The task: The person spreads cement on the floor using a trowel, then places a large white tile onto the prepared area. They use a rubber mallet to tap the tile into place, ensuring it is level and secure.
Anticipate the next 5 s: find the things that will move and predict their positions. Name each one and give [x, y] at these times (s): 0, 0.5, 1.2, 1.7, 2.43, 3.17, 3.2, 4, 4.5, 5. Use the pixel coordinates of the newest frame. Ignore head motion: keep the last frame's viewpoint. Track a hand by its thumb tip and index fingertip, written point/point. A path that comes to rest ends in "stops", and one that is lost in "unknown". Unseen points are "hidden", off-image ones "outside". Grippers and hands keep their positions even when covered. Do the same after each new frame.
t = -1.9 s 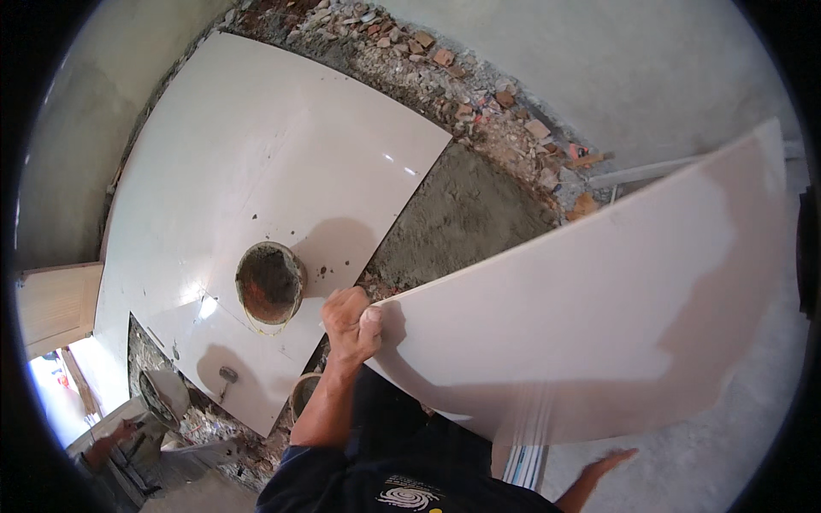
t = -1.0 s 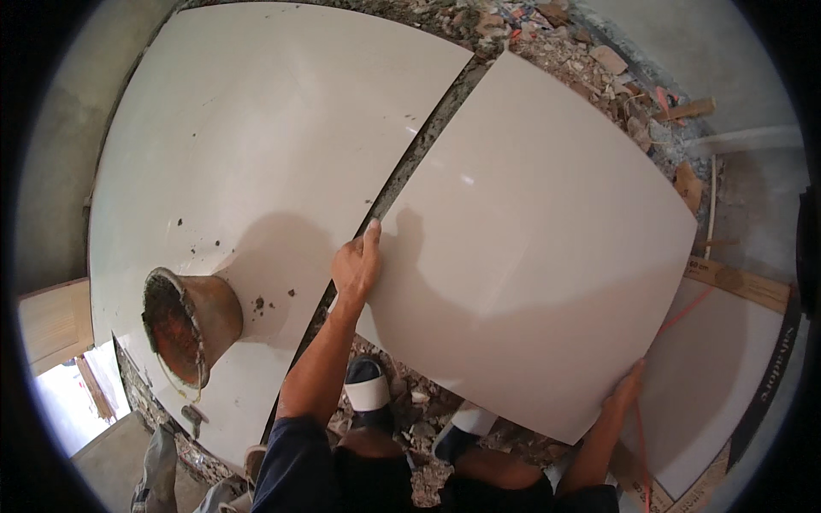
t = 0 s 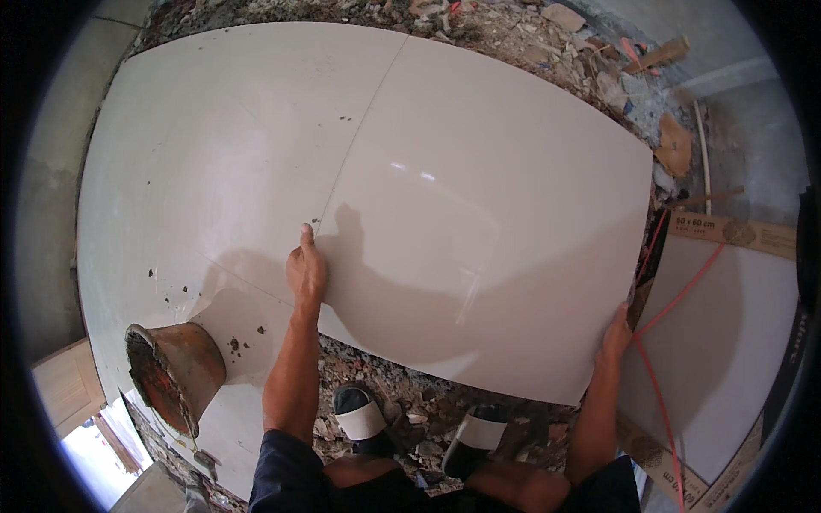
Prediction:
trowel with wooden handle: hidden hidden hidden [538, 447] [538, 447] [544, 421] [544, 422] [141, 354] [155, 348] [155, 348]
left hand: [304, 225]/[317, 259] [310, 225]/[315, 249] [353, 266]/[318, 244] [344, 271]/[311, 246] [337, 255]/[305, 230] [338, 354]/[313, 331] [336, 367]/[311, 345] [261, 461]/[257, 457] [224, 460]/[222, 470] [218, 454]/[221, 468]
right hand: [625, 302]/[614, 307] [618, 301]/[607, 303] [610, 301]/[599, 304] [598, 268]/[622, 256] [597, 314]/[598, 303] [553, 436]/[556, 432] [555, 433]/[559, 428] [132, 375]/[124, 340] [287, 328]/[270, 312] [284, 353]/[272, 330]

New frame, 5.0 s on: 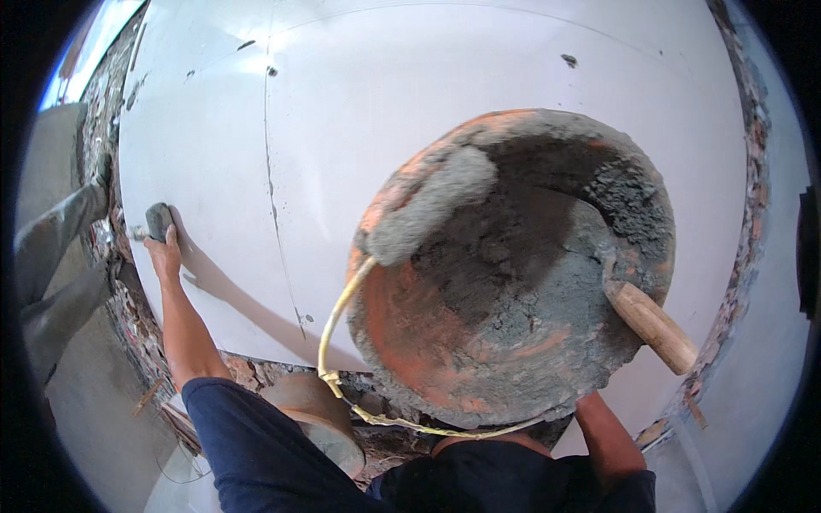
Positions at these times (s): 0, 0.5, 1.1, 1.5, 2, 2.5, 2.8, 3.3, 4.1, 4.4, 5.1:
rubber mallet: [156, 223] [295, 375] [598, 492] [582, 499] [570, 468] [562, 456] [563, 457] [555, 452] [583, 434] [564, 454] [576, 430]
left hand: [171, 224]/[150, 237] [246, 278]/[218, 244] outside/[621, 490] [578, 447]/[602, 426] unknown
right hand: [538, 345]/[552, 313] [523, 324]/[528, 314] [542, 493]/[581, 468] [542, 501]/[549, 498] [530, 476]/[529, 470] [520, 465]/[518, 462] [523, 467]/[519, 463] [518, 461]/[515, 457] [543, 454]/[546, 450] [533, 462]/[536, 456] [538, 448]/[540, 444]

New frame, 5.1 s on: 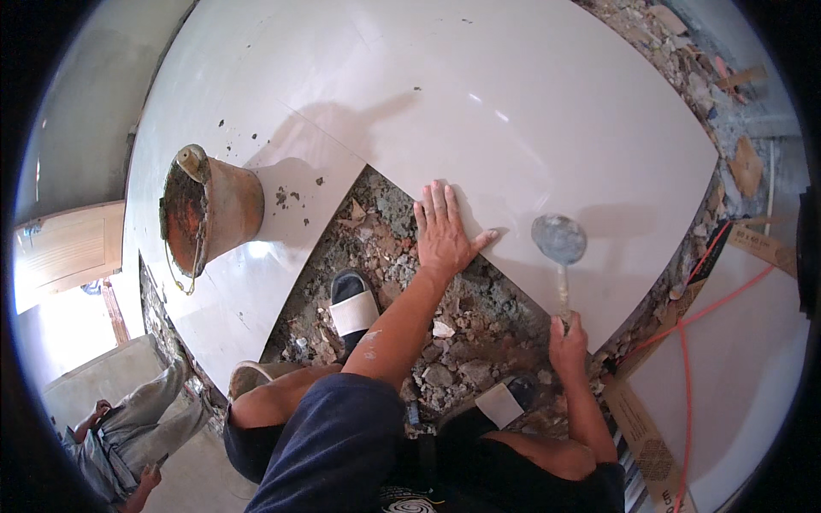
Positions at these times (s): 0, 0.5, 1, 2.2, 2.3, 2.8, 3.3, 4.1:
rubber mallet: [561, 253] [539, 213] [529, 214] [575, 297] [566, 278] [577, 292] [574, 305] [626, 268]
right hand: [552, 320]/[564, 315] [549, 292]/[563, 287] [544, 289]/[556, 288] [558, 351]/[569, 350] [550, 352]/[562, 353] [562, 354]/[565, 361] [568, 354]/[576, 351] [607, 337]/[609, 336]

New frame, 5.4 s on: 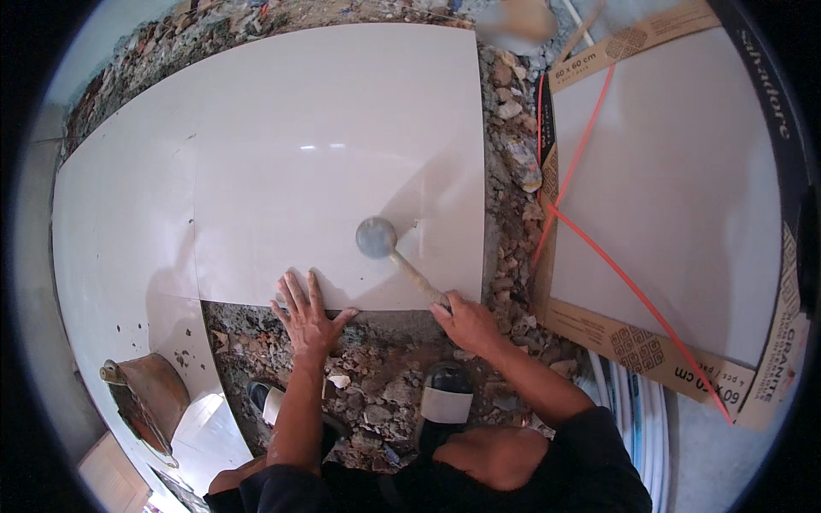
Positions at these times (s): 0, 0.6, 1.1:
rubber mallet: [386, 248] [373, 222] [382, 211]
right hand: [431, 314]/[446, 296] [408, 286]/[429, 277] [402, 285]/[417, 282]

